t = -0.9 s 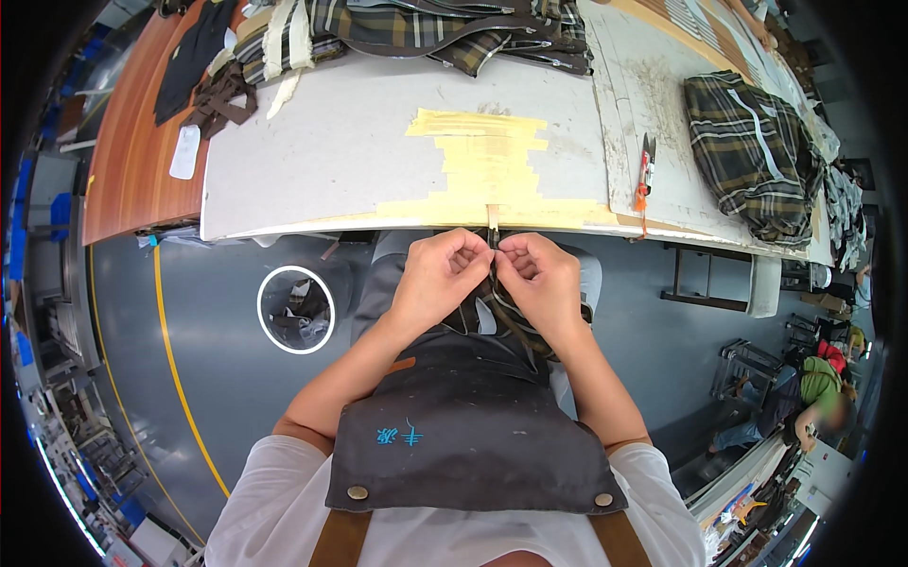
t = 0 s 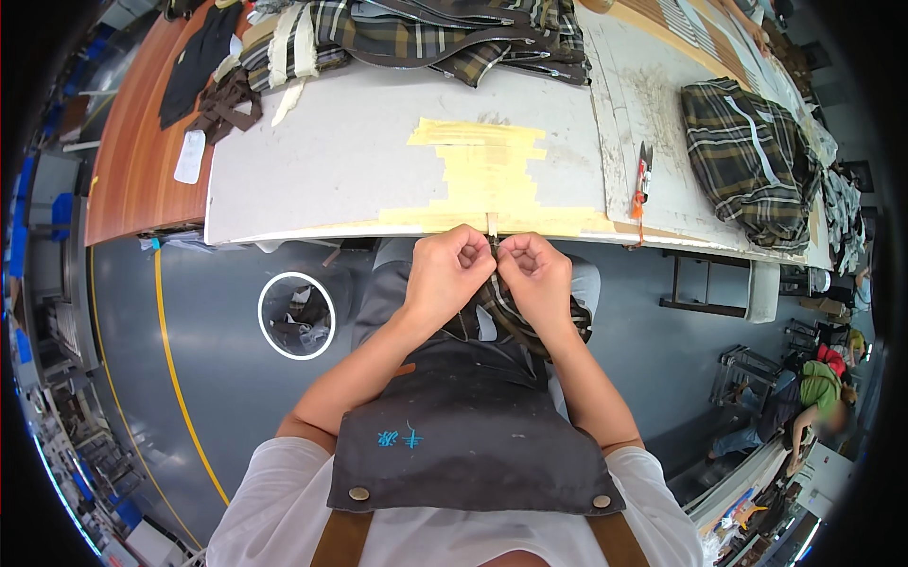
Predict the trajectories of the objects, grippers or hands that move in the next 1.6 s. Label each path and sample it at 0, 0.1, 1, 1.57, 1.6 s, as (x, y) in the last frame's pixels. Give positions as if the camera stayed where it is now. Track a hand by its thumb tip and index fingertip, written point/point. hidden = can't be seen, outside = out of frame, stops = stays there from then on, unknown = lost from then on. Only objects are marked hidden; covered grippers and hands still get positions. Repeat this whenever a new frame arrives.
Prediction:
right hand: (494, 256)/(499, 251) (499, 246)/(504, 243) (502, 240)/(503, 240) (493, 241)/(497, 240) (494, 238)/(499, 239)

